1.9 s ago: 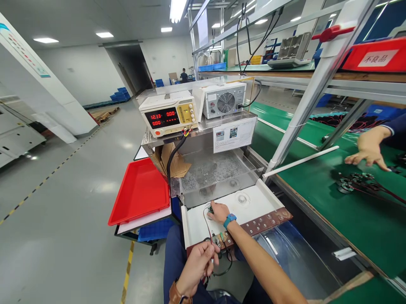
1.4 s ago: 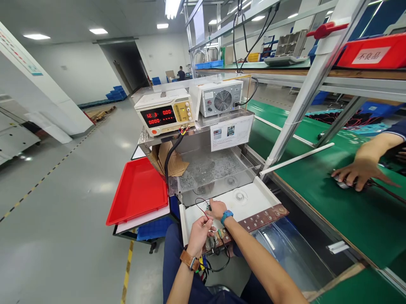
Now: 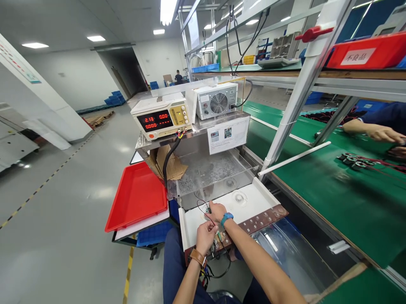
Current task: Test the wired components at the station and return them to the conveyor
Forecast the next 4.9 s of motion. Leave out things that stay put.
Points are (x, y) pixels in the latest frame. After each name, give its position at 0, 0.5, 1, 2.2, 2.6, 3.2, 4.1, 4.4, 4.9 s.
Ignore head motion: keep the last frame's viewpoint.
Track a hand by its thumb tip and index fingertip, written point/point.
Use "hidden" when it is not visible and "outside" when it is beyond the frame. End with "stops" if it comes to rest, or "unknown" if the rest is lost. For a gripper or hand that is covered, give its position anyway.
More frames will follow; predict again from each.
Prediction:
small round component with red-black lead: (209, 209) (207, 210) (263, 181) hidden hidden hidden hidden hidden hidden
small round component with red-black lead: hidden hidden hidden hidden outside (209, 212) stops
left hand: (218, 226)/(218, 228) (219, 225)/(217, 229) (214, 219)/(211, 216) unknown
right hand: (206, 213)/(210, 206) (206, 213)/(209, 207) (270, 182)/(269, 185) outside outside (205, 217)/(205, 210) (207, 215)/(209, 209) stops

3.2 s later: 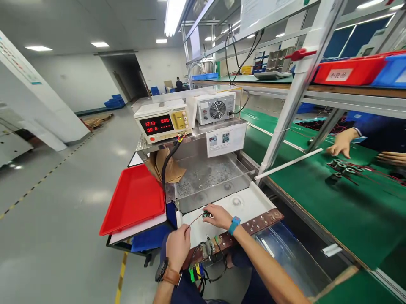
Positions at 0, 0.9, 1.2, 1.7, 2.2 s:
left hand: (189, 228)/(191, 229) (206, 238)/(208, 243) (215, 225)/(213, 227) (218, 228)/(215, 227) (217, 229)/(216, 227)

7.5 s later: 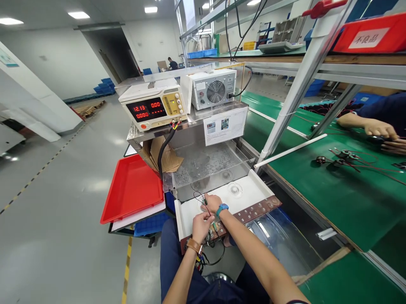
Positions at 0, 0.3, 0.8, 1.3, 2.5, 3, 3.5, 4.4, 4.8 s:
small round component with red-black lead: (205, 201) (205, 202) (205, 202) (204, 202) (345, 178) hidden hidden hidden hidden
small round component with red-black lead: hidden hidden hidden hidden hidden hidden outside (202, 202) (202, 203)
right hand: (203, 206)/(206, 199) (202, 206)/(206, 198) (203, 206)/(206, 198) (202, 205)/(205, 200) (339, 178)/(350, 173) outside outside (200, 205)/(204, 199) (201, 207)/(205, 200)

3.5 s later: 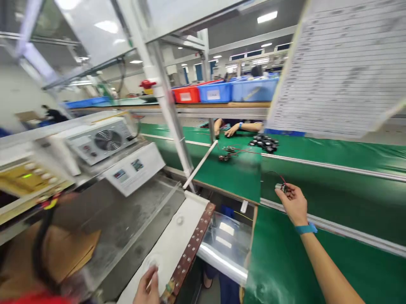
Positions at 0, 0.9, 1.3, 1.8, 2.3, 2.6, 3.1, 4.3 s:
small round component with red-black lead: (282, 187) (138, 278) (138, 278) (142, 274) (142, 272) (140, 274) (145, 271) (147, 270)
right hand: (278, 191)/(285, 186) (141, 282)/(146, 268) (144, 283)/(148, 267) (148, 278)/(148, 267) stops

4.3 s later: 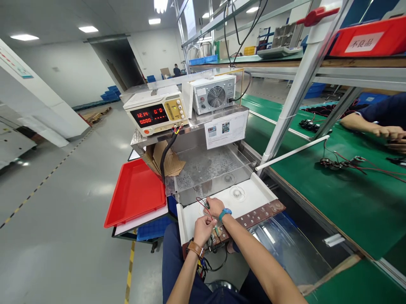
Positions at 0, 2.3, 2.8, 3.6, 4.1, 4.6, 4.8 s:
small round component with red-black lead: hidden hidden outside (256, 223) (200, 205) stops
right hand: (205, 210)/(207, 203) outside outside (254, 220)/(256, 219) (201, 203)/(209, 206) (208, 202)/(210, 203) (209, 209)/(206, 202)

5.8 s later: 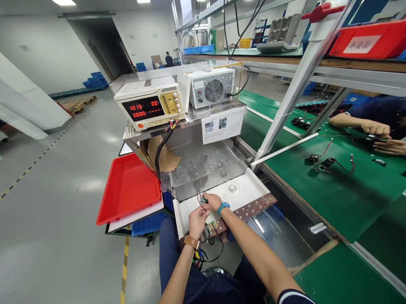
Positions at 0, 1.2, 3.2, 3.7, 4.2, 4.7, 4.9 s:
small round component with red-black lead: hidden hidden hidden outside (211, 202) (200, 201) (200, 200)
right hand: (203, 205)/(203, 198) (202, 205)/(202, 199) outside outside (207, 207)/(209, 201) (195, 204)/(202, 198) (195, 203)/(202, 198)

